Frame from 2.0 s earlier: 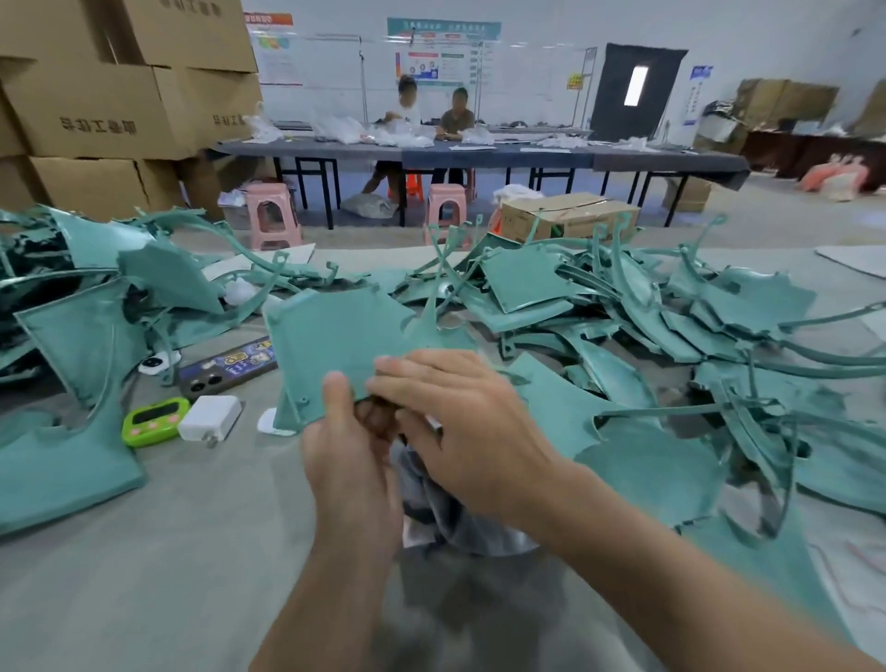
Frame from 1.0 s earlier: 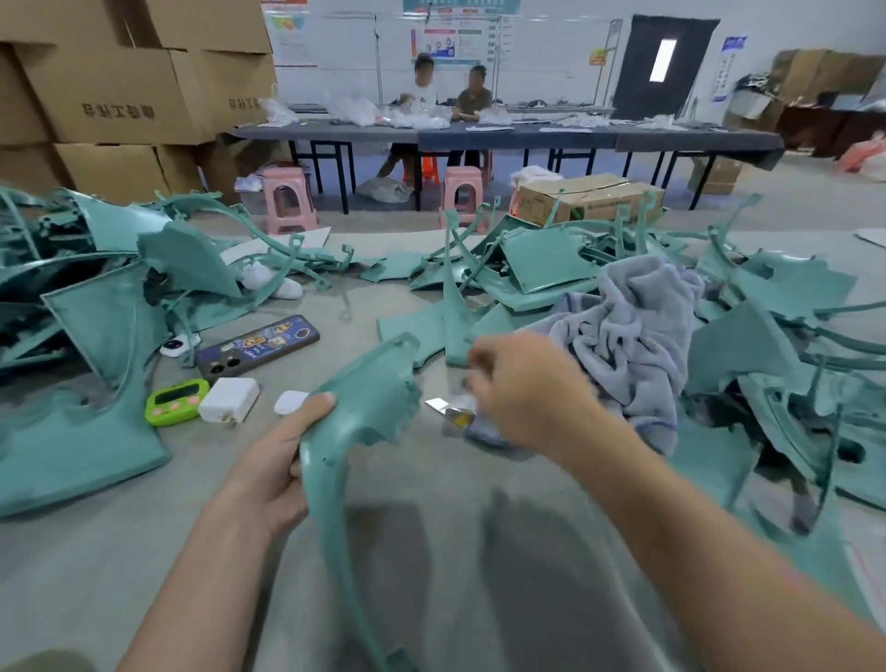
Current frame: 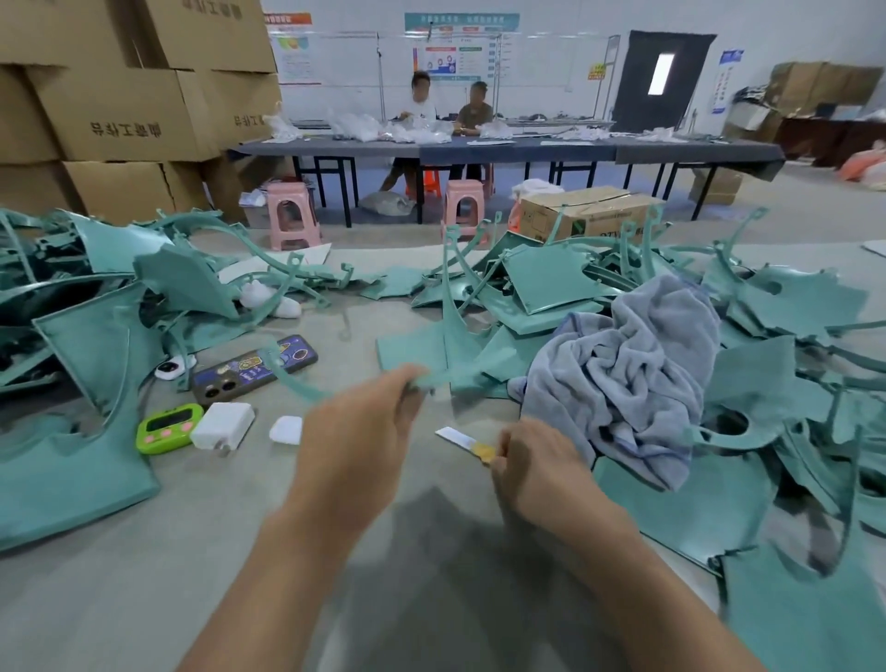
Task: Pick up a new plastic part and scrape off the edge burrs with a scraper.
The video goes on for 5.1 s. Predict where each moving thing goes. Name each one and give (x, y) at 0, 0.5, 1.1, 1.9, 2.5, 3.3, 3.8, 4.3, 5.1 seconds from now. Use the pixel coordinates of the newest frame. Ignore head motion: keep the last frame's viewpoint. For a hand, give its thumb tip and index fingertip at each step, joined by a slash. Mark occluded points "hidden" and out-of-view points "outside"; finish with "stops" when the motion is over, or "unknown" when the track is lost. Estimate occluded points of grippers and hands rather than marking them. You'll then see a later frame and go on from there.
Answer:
yellow-handled scraper: (479, 449) (505, 469) (441, 425) (461, 420) (465, 426) (486, 408) (543, 380) (491, 412) (476, 407)
green plastic part with curved arm: (429, 378) (420, 436) (419, 414) (419, 413) (416, 400) (422, 406) (439, 415) (451, 446) (387, 411)
left hand: (414, 390)/(418, 381) (404, 455)/(419, 417) (408, 431)/(415, 434) (410, 423)/(415, 413) (405, 414)/(393, 440) (406, 416)/(401, 433) (414, 427)/(435, 411) (373, 446)/(386, 392) (389, 419)/(396, 398)
right hand: (498, 455)/(504, 460) (541, 464)/(525, 464) (450, 444)/(448, 474) (469, 437)/(471, 472) (471, 439)/(475, 467) (495, 424)/(493, 456) (534, 403)/(522, 416) (492, 426)/(484, 427) (514, 405)/(505, 408)

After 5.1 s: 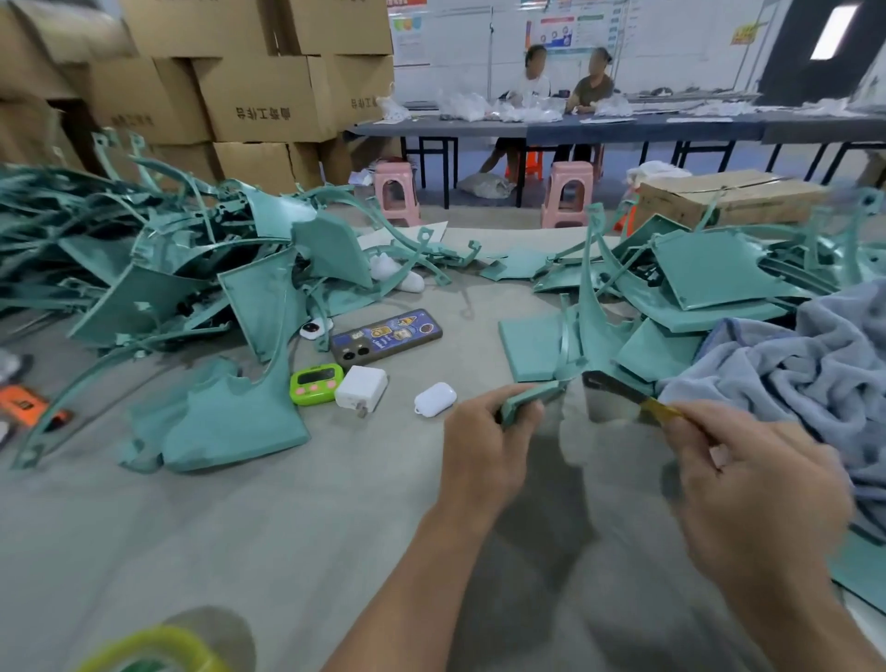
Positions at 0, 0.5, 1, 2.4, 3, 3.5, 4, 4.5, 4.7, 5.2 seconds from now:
yellow-handled scraper: (648, 405) (574, 406) (574, 402) (670, 389) (628, 423) (608, 431) (618, 438) (611, 466) (606, 476) (604, 487)
green plastic part with curved arm: (533, 395) (533, 397) (524, 389) (512, 405) (542, 435) (534, 438) stops
left hand: (535, 404)/(545, 382) (532, 402)/(532, 415) (530, 393)/(515, 420) (493, 423)/(499, 421) (535, 461)/(539, 414) (540, 488)/(544, 436) (538, 491)/(541, 436) stops
right hand: (694, 409)/(676, 411) (593, 421)/(590, 440) (593, 417)/(594, 439) (679, 404)/(672, 429) (638, 417)/(649, 456) (623, 432)/(614, 441) (635, 440)/(623, 445) (630, 478)/(645, 512) (626, 484)/(636, 512) (627, 491)/(632, 518)

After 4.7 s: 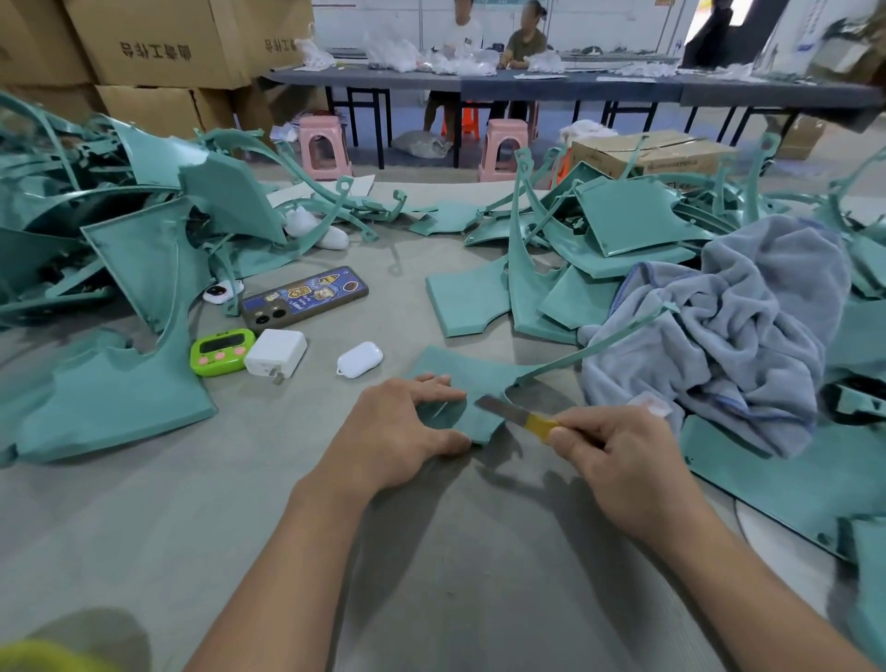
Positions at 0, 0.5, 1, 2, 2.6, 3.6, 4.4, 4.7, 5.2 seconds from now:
yellow-handled scraper: (533, 423) (531, 434) (561, 374) (569, 376) (635, 347) (534, 359) (638, 332) (601, 335) (617, 344)
green plastic part with curved arm: (464, 392) (464, 391) (468, 391) (468, 391) (471, 392) (457, 345) (459, 353) (460, 354) (456, 363)
left hand: (469, 445)/(467, 391) (469, 445)/(466, 390) (470, 444)/(469, 389) (467, 444)/(469, 393) (472, 417)/(462, 386) (419, 382)/(462, 329) (420, 391)/(472, 339) (414, 395)/(472, 344) (419, 397)/(466, 353)
right hand: (552, 429)/(562, 455) (553, 436)/(558, 461) (576, 384)/(583, 415) (599, 392)/(596, 413) (669, 360)/(654, 391) (546, 370)/(544, 403) (656, 332)/(647, 370) (613, 335)/(601, 369) (626, 343)/(622, 385)

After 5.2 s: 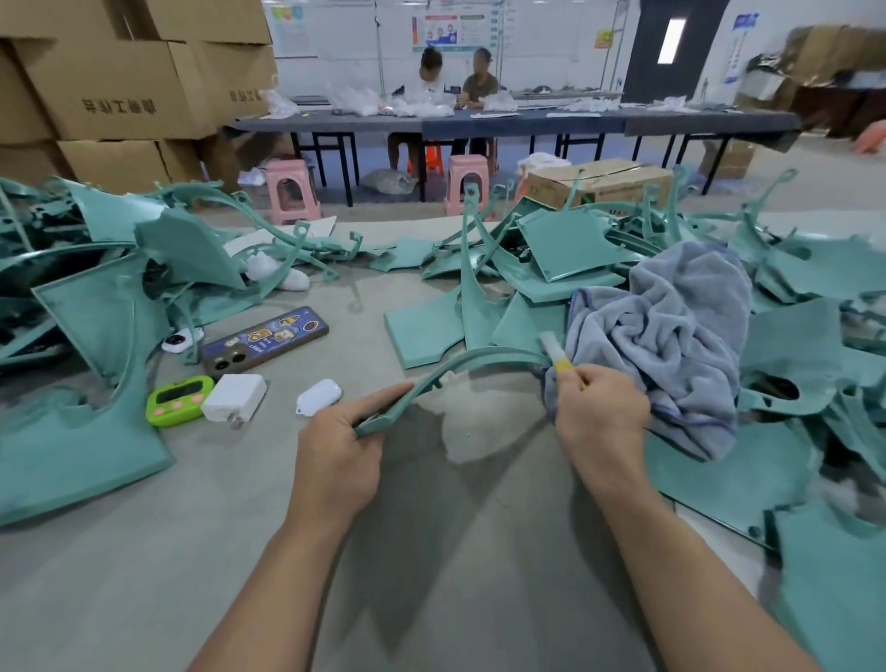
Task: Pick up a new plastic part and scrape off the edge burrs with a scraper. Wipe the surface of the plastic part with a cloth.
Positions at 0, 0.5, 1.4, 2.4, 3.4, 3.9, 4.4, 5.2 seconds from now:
gray cloth: (662, 344) (662, 344) (662, 344) (514, 414) (544, 402) (564, 404) (521, 439) (547, 472)
yellow-handled scraper: (561, 364) (534, 360) (568, 360) hidden (527, 501) stops
green plastic part with curved arm: (408, 395) (407, 394) (391, 372) (384, 373) (433, 390) (432, 385) (407, 397) (407, 431)
left hand: (376, 431)/(416, 385) (380, 430)/(403, 383) (375, 388)/(377, 380) (403, 385)/(412, 391) (385, 368)/(388, 425) (386, 376)/(407, 395) (375, 357)/(426, 361) (374, 385)/(390, 374)
right hand: (566, 363)/(566, 403) (543, 370)/(544, 404) (570, 369)/(574, 411) (393, 420)/(380, 374) (555, 327)/(556, 337) (548, 344)/(543, 329) (443, 378)/(455, 411) (490, 415)/(486, 431)

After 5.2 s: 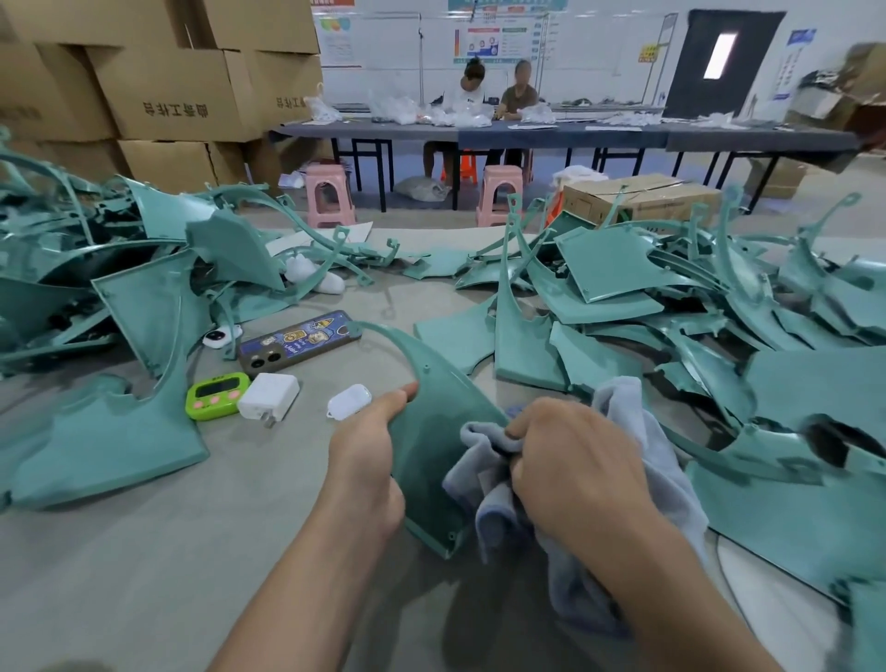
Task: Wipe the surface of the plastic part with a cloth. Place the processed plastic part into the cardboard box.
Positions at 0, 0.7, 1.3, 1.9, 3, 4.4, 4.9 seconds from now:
gray cloth: (581, 499) (586, 488) (596, 407) (643, 479) (643, 479) (643, 479) (568, 462)
green plastic part with curved arm: (436, 443) (437, 537) (465, 533) (434, 451) hidden hidden hidden
left hand: (406, 394)/(422, 384) (455, 444)/(472, 456) (471, 470)/(484, 458) (392, 379)/(411, 372) unknown
right hand: (523, 434)/(518, 451) (504, 437)/(494, 450) (527, 364)/(527, 374) (495, 381)/(473, 366) unknown

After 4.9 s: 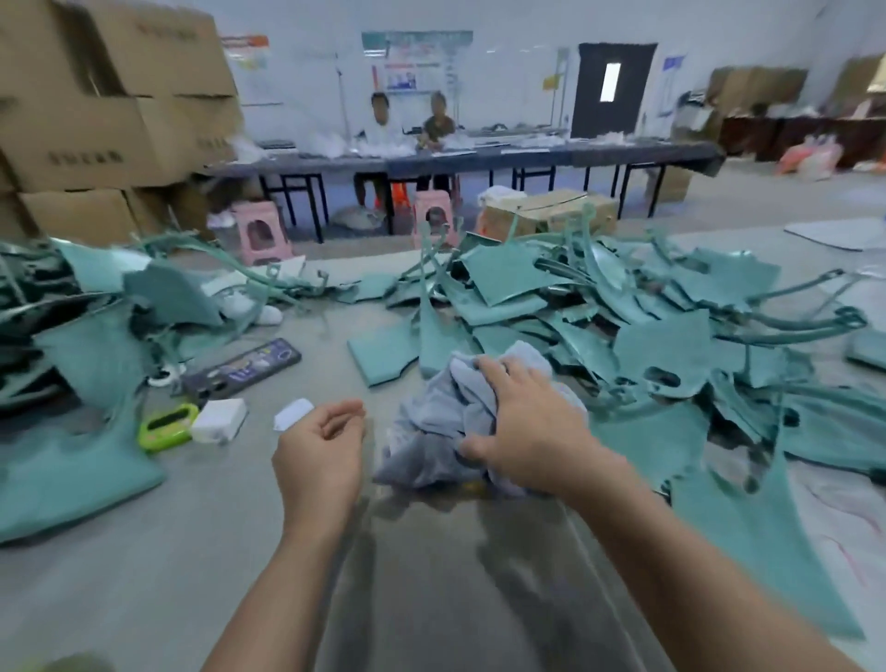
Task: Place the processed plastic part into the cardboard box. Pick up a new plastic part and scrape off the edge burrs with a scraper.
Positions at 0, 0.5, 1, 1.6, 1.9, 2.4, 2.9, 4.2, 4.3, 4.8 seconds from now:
gray cloth: (464, 423) (453, 259) (447, 321) stops
yellow-handled scraper: (471, 488) (471, 488) (471, 488) (471, 488) (471, 488) (471, 488) (471, 488) (446, 466) (442, 475) (449, 374)
green plastic part with curved arm: hidden hidden hidden (524, 375) (483, 359) (384, 396) (304, 411) (307, 386) (306, 393) (403, 424)
left hand: (356, 422)/(362, 410) (352, 435)/(364, 407) (357, 441)/(371, 415) (373, 442)/(388, 417) (390, 435)/(393, 413) (362, 412)/(370, 401) (276, 412)/(274, 408) (285, 408)/(278, 378) (299, 425)/(288, 382) (389, 437)/(386, 423)
right hand: (469, 434)/(475, 369) (465, 278)/(465, 258) (616, 399)/(610, 412) (538, 327)/(531, 302) (602, 220)/(624, 208) (532, 343)/(527, 344) (433, 397)/(445, 350) (455, 468)/(465, 468) (465, 478)/(462, 475) (454, 395)/(449, 408)

